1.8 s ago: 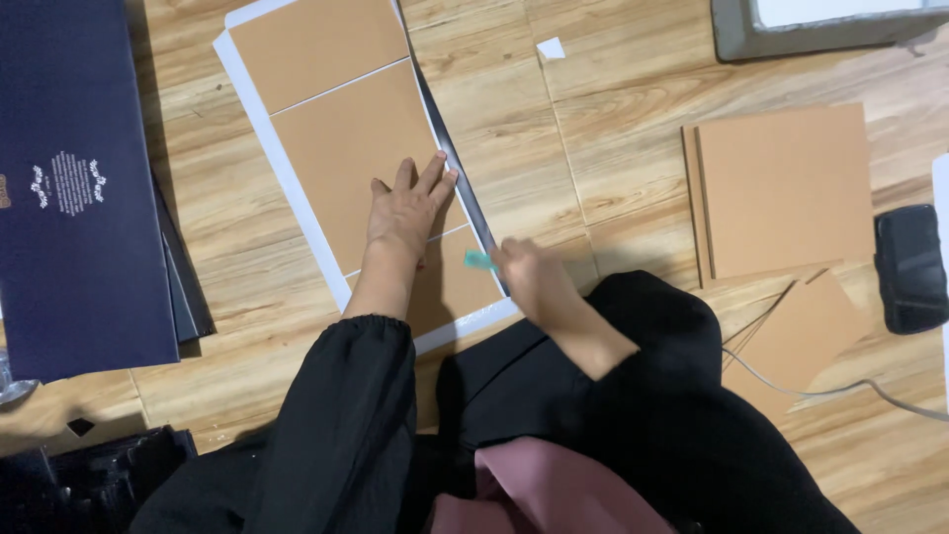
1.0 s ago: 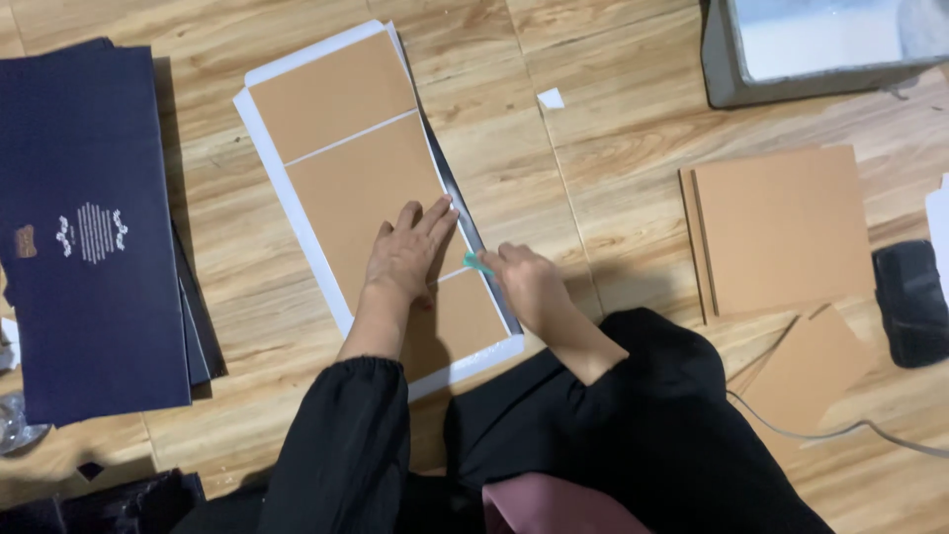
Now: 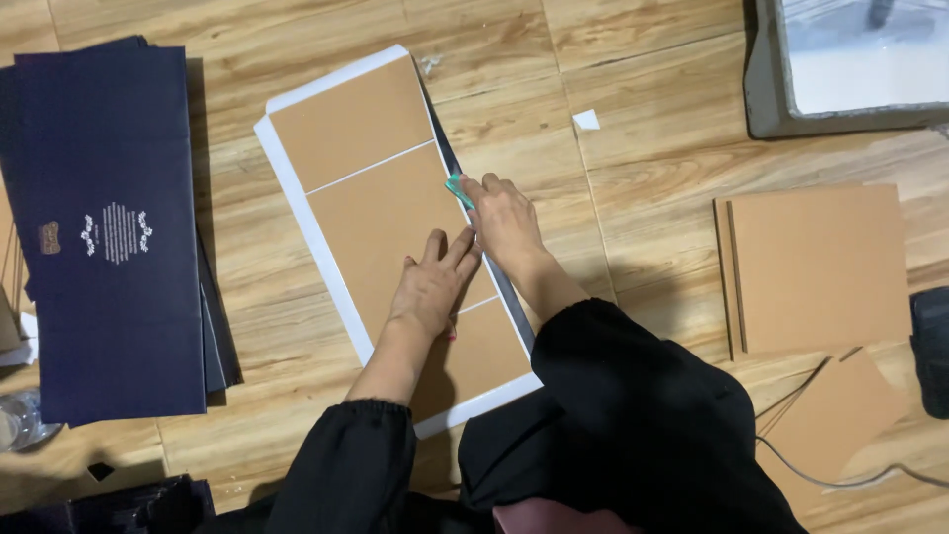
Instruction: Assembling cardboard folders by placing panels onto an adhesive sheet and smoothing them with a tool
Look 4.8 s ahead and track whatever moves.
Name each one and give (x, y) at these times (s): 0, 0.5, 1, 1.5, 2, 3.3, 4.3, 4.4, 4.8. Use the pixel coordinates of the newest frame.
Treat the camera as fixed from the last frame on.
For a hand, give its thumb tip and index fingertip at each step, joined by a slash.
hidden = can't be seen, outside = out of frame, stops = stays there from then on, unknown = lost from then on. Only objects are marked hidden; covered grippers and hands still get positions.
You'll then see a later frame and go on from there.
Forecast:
green smoothing tool: (461, 191) (474, 217) (486, 266) (516, 297) (527, 361) (450, 163) (431, 155) (431, 168) (454, 164)
left hand: (440, 342)/(477, 250) (448, 346)/(474, 263) (446, 343)/(478, 223) (448, 343)/(479, 227) (450, 339)/(479, 226) (430, 324)/(476, 228) (429, 326)/(476, 234) (431, 331)/(477, 236) (431, 318)/(478, 232)
right hand: (471, 217)/(464, 190) (487, 235)/(481, 218) (492, 284)/(490, 260) (529, 309)/(524, 300) (541, 360)/(534, 344) (454, 184)/(456, 164) (437, 175)/(438, 157) (438, 187)/(439, 167) (460, 184)/(461, 166)

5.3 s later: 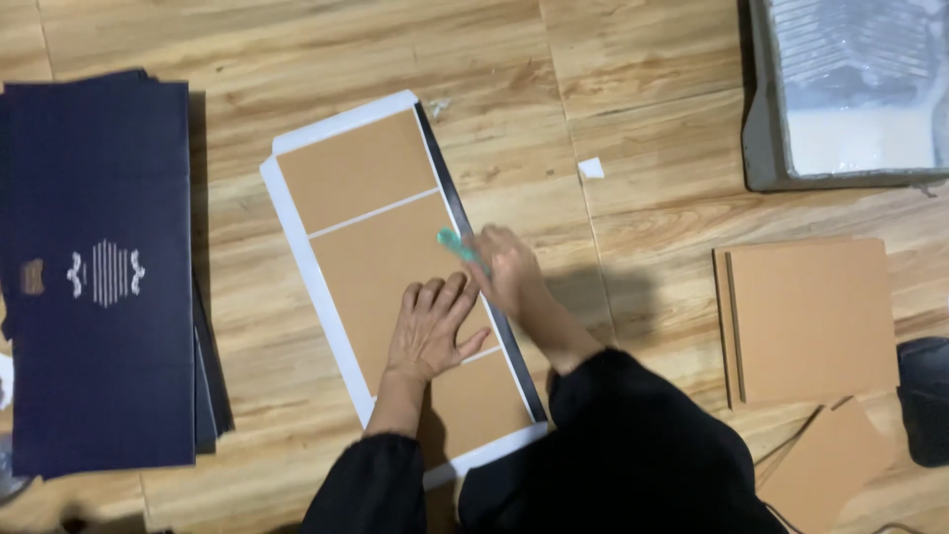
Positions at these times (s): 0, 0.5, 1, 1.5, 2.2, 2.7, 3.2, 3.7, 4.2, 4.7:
navy folder cover with three cardboard panels: (403, 289) (401, 288) (400, 288) (399, 284) (399, 282) (399, 284) (400, 296) (407, 298) (505, 299) (391, 316)
green smoothing tool: (458, 248) (443, 149) (434, 194) (424, 123) (428, 100) (456, 186) (458, 260) (648, 285) (649, 293) (650, 302)
left hand: (487, 331)/(478, 284) (487, 330)/(481, 268) (487, 332)/(478, 272) (487, 327)/(478, 266) (487, 331)/(480, 267) (487, 329)/(479, 268) (488, 335)/(465, 273) (462, 324)/(505, 286) (437, 358)/(375, 330) (331, 311)/(269, 283)
right hand: (462, 263)/(466, 248) (441, 166)/(445, 141) (441, 213)/(439, 191) (426, 137)/(430, 101) (431, 127)/(433, 96) (456, 206)/(454, 178) (466, 271)/(461, 250) (637, 288)/(667, 271) (650, 288)/(644, 269) (485, 382)/(507, 344)

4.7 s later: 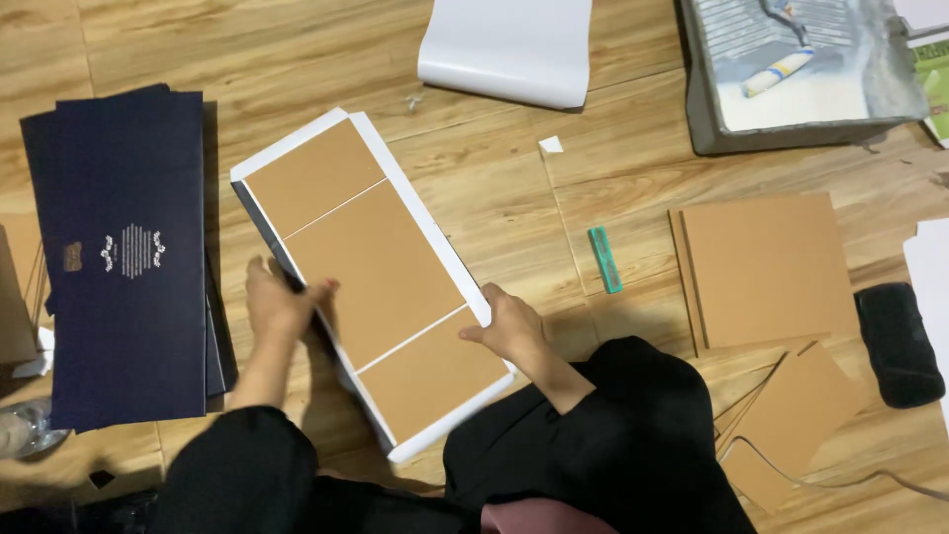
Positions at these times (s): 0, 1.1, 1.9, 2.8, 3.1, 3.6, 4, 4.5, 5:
green smoothing tool: (605, 260) (529, 250) (487, 384) (489, 372) (422, 237) (387, 177) (385, 194) (359, 163) (349, 111)
left hand: (321, 279)/(267, 255) (384, 294)/(419, 251) (385, 276)/(419, 251) (385, 280)/(414, 242) (384, 306)/(402, 230) (381, 275)/(402, 237) stops
right hand: (459, 338)/(480, 307) (530, 260)/(536, 239) (500, 383)/(491, 371) (498, 373)/(496, 356) (433, 252)/(434, 236) (398, 196)/(399, 175) (394, 211)/(396, 195) (371, 184)/(375, 169) (356, 139)/(361, 123)

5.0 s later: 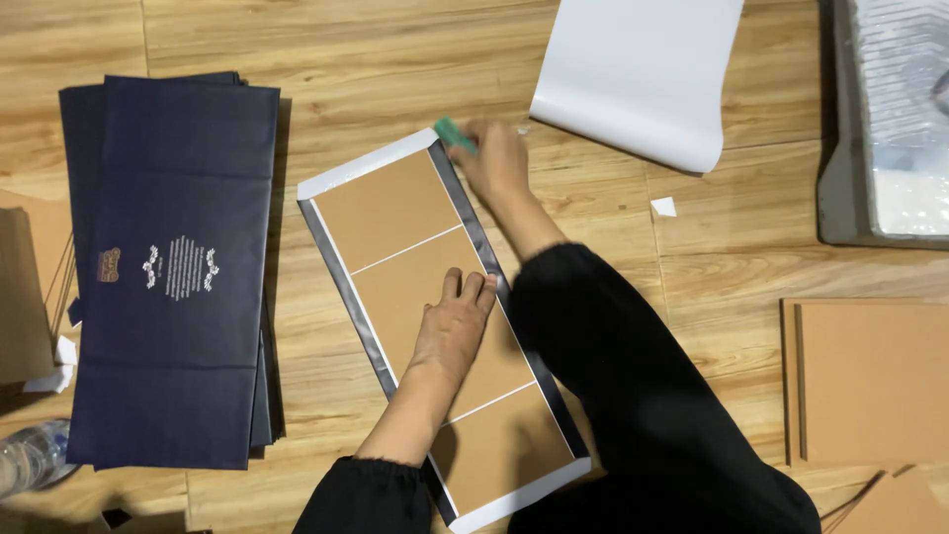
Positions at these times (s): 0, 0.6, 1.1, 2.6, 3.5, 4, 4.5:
navy folder cover with three cardboard panels: (445, 326) (444, 325) (446, 326) (451, 305) (391, 406) (393, 401) (384, 405)
green smoothing tool: (455, 138) (454, 221) (488, 289) (731, 404) (731, 404) (731, 404) (691, 381)
left hand: (459, 318)/(489, 285) (467, 313)/(491, 289) (465, 354)/(439, 291) (408, 353)/(373, 358) (537, 464)/(474, 433) (532, 390)/(591, 336) (523, 385)/(574, 317)
right hand: (451, 166)/(459, 148) (464, 234)/(465, 221) (498, 299)/(500, 279) (562, 450)/(589, 411) (561, 396)/(584, 352) (554, 407)/(559, 361) (684, 393)/(695, 372)

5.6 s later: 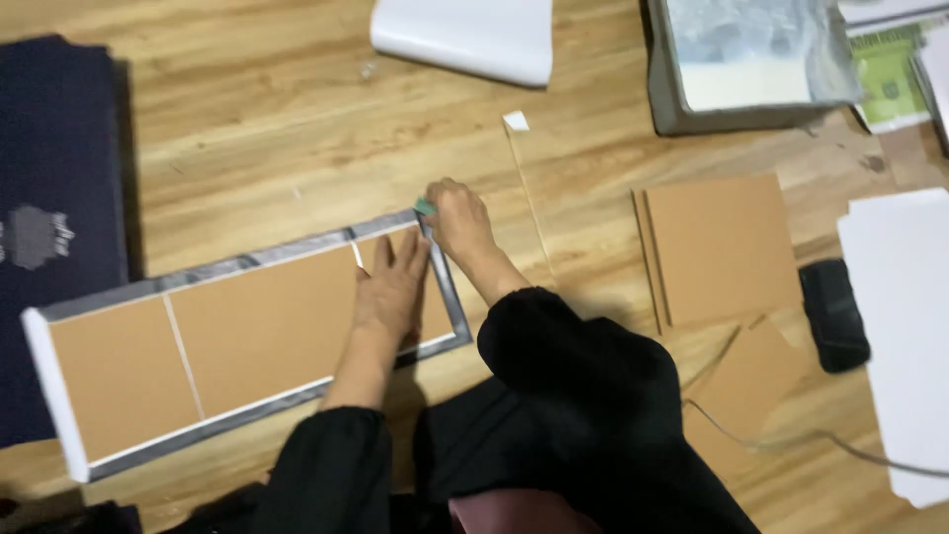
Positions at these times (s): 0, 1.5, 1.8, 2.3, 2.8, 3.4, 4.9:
navy folder cover with three cardboard panels: (264, 335) (274, 332) (270, 325) (228, 351) (252, 346) (275, 341) (279, 342)
green smoothing tool: (426, 208) (457, 328) (516, 311) (595, 273) (595, 273) (595, 273) (454, 282)
left hand: (410, 339)/(427, 244) (403, 300)/(413, 243) (451, 299)/(468, 293) (354, 262)/(350, 263) unknown
right hand: (429, 219)/(432, 203) (452, 343)/(460, 327) (509, 331)/(517, 307) (531, 270)/(542, 247) (587, 236)/(504, 251) (460, 316)/(468, 269) (460, 294)/(459, 279)

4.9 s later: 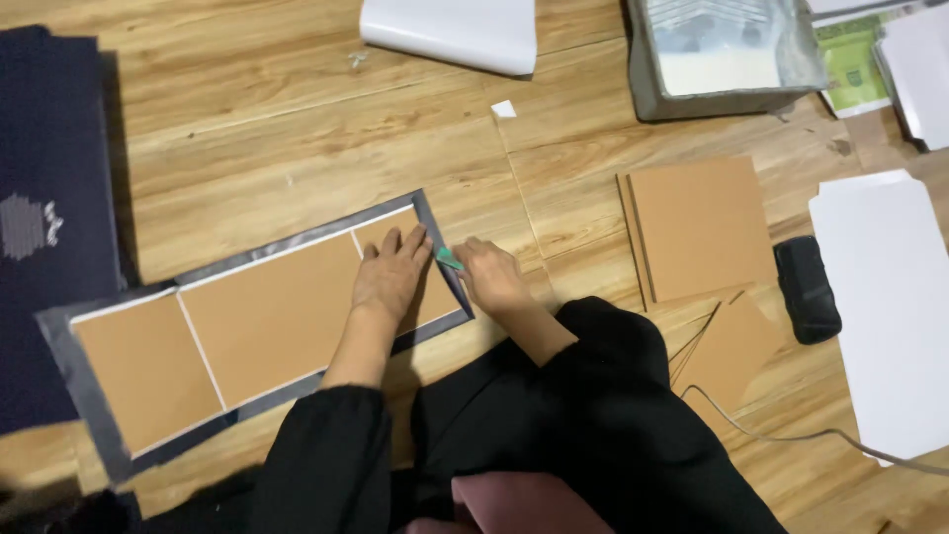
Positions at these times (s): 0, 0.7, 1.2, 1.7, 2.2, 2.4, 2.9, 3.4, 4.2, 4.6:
navy folder cover with three cardboard panels: (274, 326) (280, 324) (299, 313) (300, 320) outside (5, 212) stops
green smoothing tool: (451, 261) (424, 189) (482, 331) (541, 240) (534, 237) (534, 262) stops
curled white adhesive sheet: (451, 31) (451, 31) (451, 31) (451, 31) (451, 31) (451, 31) outside (418, 166) (372, 237) (393, 238)
left hand: (398, 262)/(428, 241) (398, 260)/(417, 231) (331, 322)/(294, 218) (235, 317)/(200, 297) outside (210, 287)/(103, 221) (334, 276)/(285, 245) (308, 300)/(351, 278) (271, 369)/(196, 305) (284, 361)/(212, 296)
right hand: (456, 272)/(455, 258) (432, 206)/(431, 186) (492, 340)/(489, 317) (531, 241)/(548, 229) (526, 238)/(543, 221) (525, 197)/(541, 186) (509, 35)/(521, 39) (409, 287)/(409, 290) (507, 164)/(522, 153) (554, 199)/(570, 172)

